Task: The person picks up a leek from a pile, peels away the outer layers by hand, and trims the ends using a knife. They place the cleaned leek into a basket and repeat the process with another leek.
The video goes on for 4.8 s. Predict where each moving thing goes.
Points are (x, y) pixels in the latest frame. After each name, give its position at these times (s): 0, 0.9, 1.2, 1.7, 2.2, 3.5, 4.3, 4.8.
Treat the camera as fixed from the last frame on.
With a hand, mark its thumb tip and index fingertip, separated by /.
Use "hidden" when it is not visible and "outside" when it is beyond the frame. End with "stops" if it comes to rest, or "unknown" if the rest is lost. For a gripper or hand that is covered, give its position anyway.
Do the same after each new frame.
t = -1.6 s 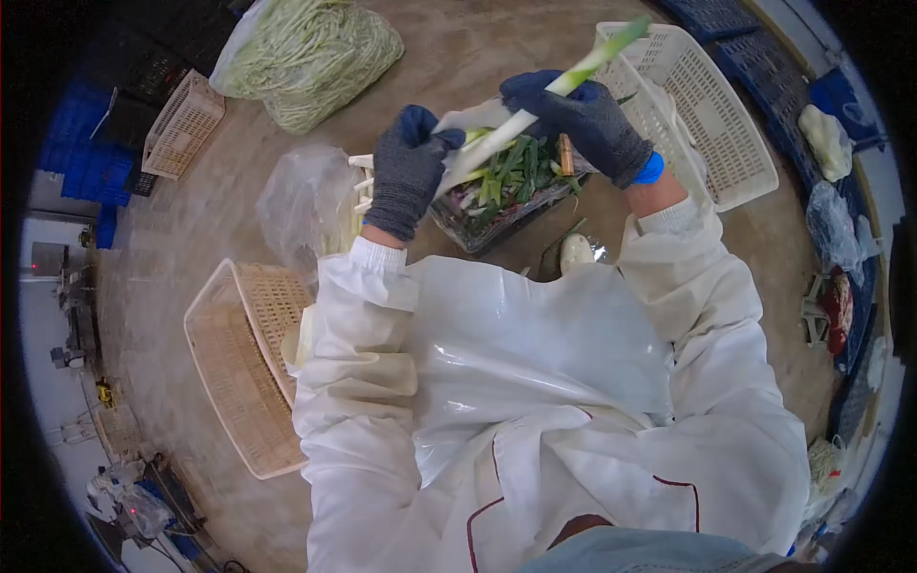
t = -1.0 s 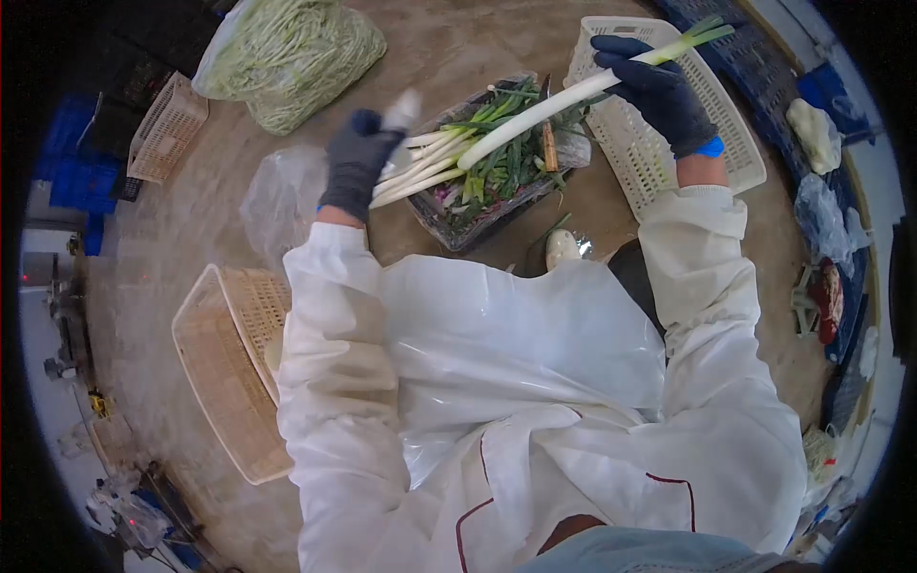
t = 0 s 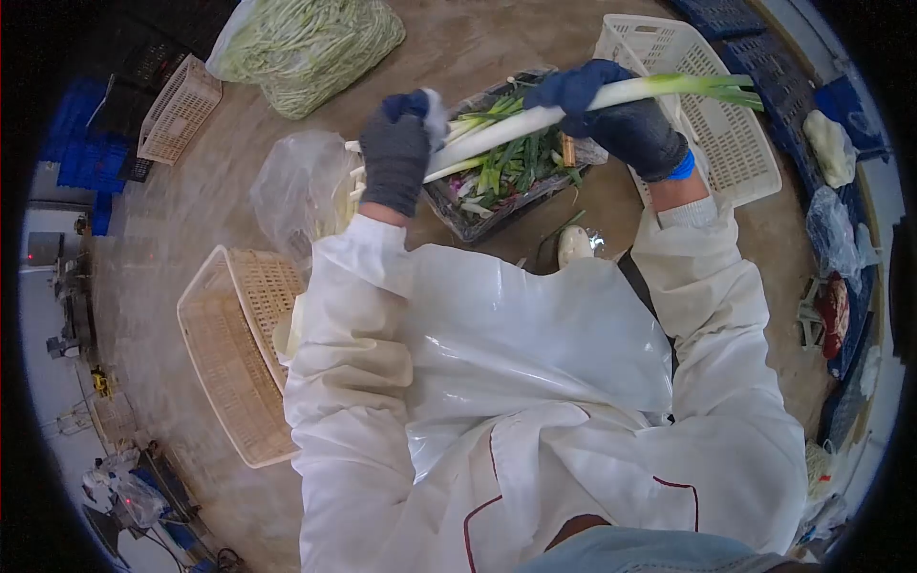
trimmed leek with a thick white stalk: (573, 103) (580, 80) (585, 76) (584, 76) (585, 97) (622, 83) (576, 71) (605, 78)
left hand: (423, 110)/(428, 103) (481, 123)/(471, 97) (480, 124)/(475, 98) (474, 121)/(470, 106) (435, 110)/(433, 116) (421, 118)/(431, 112) (437, 113)/(445, 94) (428, 102)/(463, 96)
right hand: (569, 125)/(568, 104) (578, 76)/(553, 69) (578, 77)/(555, 65) (570, 80)/(552, 67) (561, 116)/(552, 109) (604, 104)/(601, 82) (581, 78)/(557, 59) (586, 84)/(564, 62)

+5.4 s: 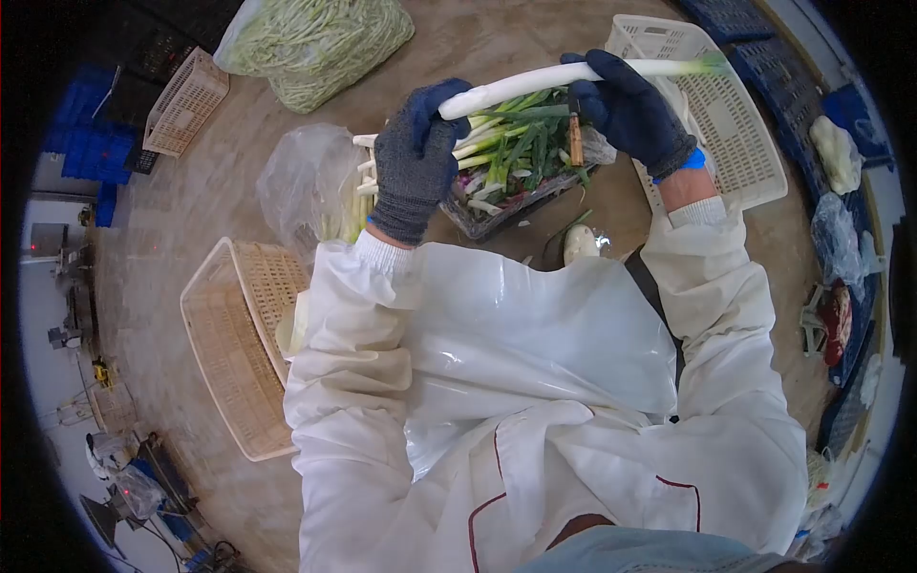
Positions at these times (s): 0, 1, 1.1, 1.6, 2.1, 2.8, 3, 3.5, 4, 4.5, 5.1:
trimmed leek with a thick white stalk: (576, 72) (567, 81) (568, 85) (599, 75) (601, 74) (572, 79) (570, 72) (548, 86) (303, 145) (268, 355) (268, 355)
left hand: (443, 113)/(455, 85) (460, 116)/(468, 92) (446, 109)/(453, 88) (489, 138)/(486, 104) (515, 145)/(512, 134) (498, 122)/(486, 96) (504, 161)/(497, 135) (468, 134)/(462, 102) (250, 264)/(237, 238) (283, 170)/(273, 164) (446, 188)/(439, 181)
right hand: (597, 75)/(579, 63) (577, 103)/(571, 73) (583, 103)/(576, 72) (602, 82)/(583, 67) (595, 91)/(581, 71) (572, 86)/(558, 76) (549, 94)/(541, 92) (543, 96)/(536, 96) (641, 64)/(630, 43) (507, 145)/(507, 139) (419, 157)/(415, 147)

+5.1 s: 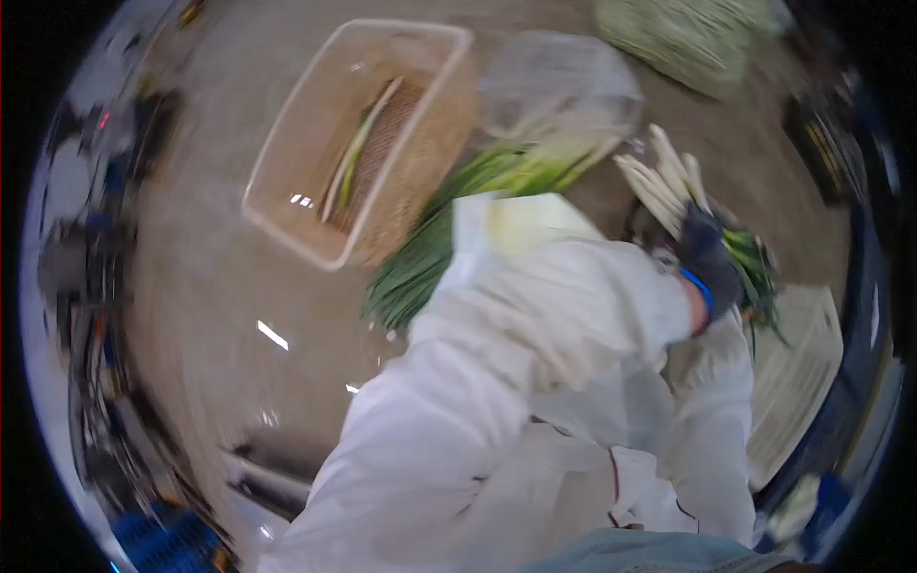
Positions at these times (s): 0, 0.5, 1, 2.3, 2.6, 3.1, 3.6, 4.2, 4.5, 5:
slender leek with a curved root end: hidden (689, 209) (805, 233) (834, 315) (819, 298) (813, 302) (815, 305) (808, 313) (791, 327) (799, 305)
left hand: (717, 287)/(715, 275) (727, 282)/(728, 272) (736, 251)/(725, 233) (820, 283)/(817, 295) (818, 235)/(819, 248) (806, 239)/(812, 256) (826, 267)/(826, 268) (815, 275)/(823, 279) (801, 270)/(809, 274) (812, 269)/(816, 274)
right hand: (673, 199)/(677, 188) (695, 210)/(698, 201) (785, 247)/(793, 240) (846, 337)/(849, 312) (812, 328)/(821, 310) (809, 324)/(833, 307) (802, 323)/(817, 305) (797, 330)/(810, 306) (799, 345)/(777, 329) (790, 322)/(792, 301)

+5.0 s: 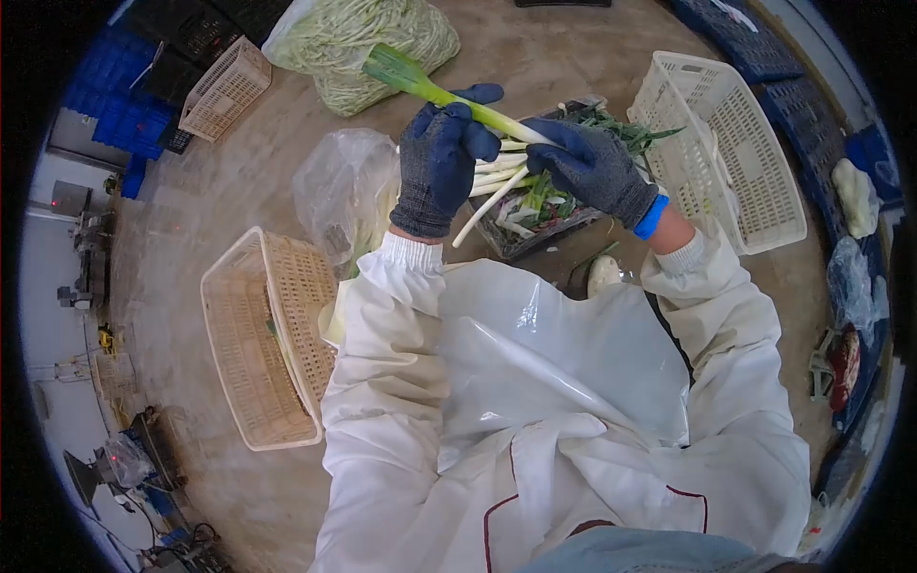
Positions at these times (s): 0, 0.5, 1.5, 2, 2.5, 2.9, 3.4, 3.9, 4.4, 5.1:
slender leek with a curved root end: (521, 132) (519, 132) (525, 146) (531, 159) (530, 156) (522, 138) (521, 146) (524, 148) (519, 145) (523, 163)
left hand: (468, 110)/(493, 99) (464, 123)/(476, 115) (482, 120)/(501, 109) (468, 133)/(479, 125) (474, 114)/(482, 120) (454, 110)/(477, 112) (495, 127)/(517, 124) (488, 121)/(509, 120) (475, 122)/(505, 122) (481, 133)/(498, 123)
right hand: (538, 150)/(530, 134) (538, 150)/(531, 150) (543, 167)/(546, 161) (546, 158)/(531, 188) (550, 160)/(535, 185) (547, 149)/(535, 158) (543, 163)/(532, 160) (547, 154)/(531, 170) (544, 156)/(530, 168) (537, 165)/(522, 188)

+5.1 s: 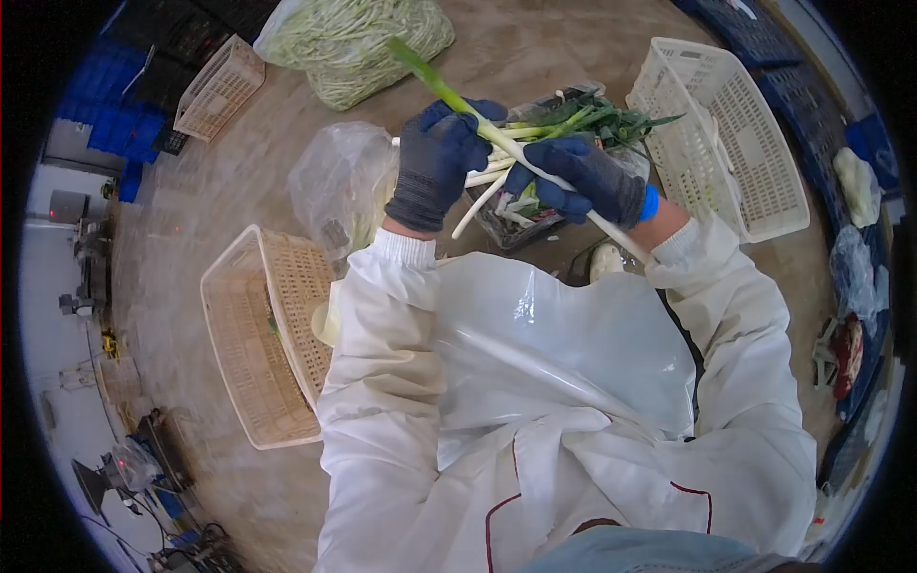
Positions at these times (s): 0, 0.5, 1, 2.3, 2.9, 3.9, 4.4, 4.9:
slender leek with a curved root end: (519, 153) (516, 125) (541, 122) (537, 149) (512, 144) (454, 111) (429, 105) (337, 140)
left hand: (474, 123)/(492, 113) (493, 147)/(503, 136) (459, 111)/(469, 103) (457, 125)/(466, 111) (431, 131)/(449, 98) (334, 109)/(356, 93) (370, 106)/(397, 96) (285, 162)/(296, 144)
right hand: (534, 155)/(519, 179) (533, 142)/(535, 119) (556, 125)/(536, 137) (550, 146)/(531, 178) (544, 153)/(528, 162) (602, 116)/(584, 104) (613, 81)/(595, 88) (574, 129)/(570, 115)

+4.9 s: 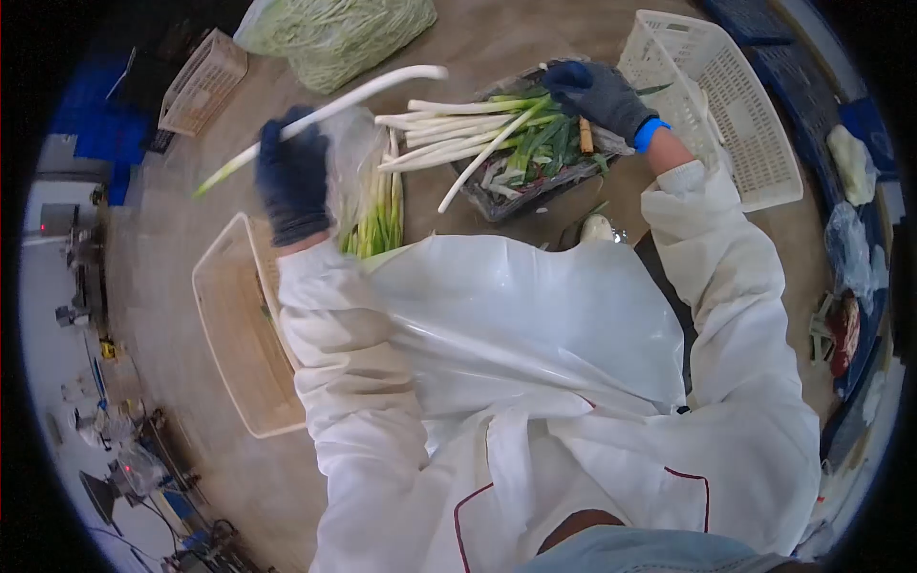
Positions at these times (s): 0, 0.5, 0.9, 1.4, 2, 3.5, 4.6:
slender leek with a curved root end: (315, 116) (266, 257) (252, 346) (252, 346) hidden hidden hidden
long leek with dark green leaves: (504, 135) (484, 149) (486, 95) (472, 45) (485, 71) (512, 88) (494, 110)
left hand: (265, 143)/(276, 125) (213, 207)/(232, 187) (326, 141)/(344, 132) (382, 63)/(411, 42) (416, 66)/(451, 49) (464, 131)/(465, 114) (452, 89)/(470, 84)
right hand: (556, 95)/(551, 82) (489, 159)/(482, 144) (479, 106)/(482, 89) (627, 46)/(582, 33) (565, 99)/(556, 59) (544, 115)/(540, 159) (520, 130)/(511, 143)

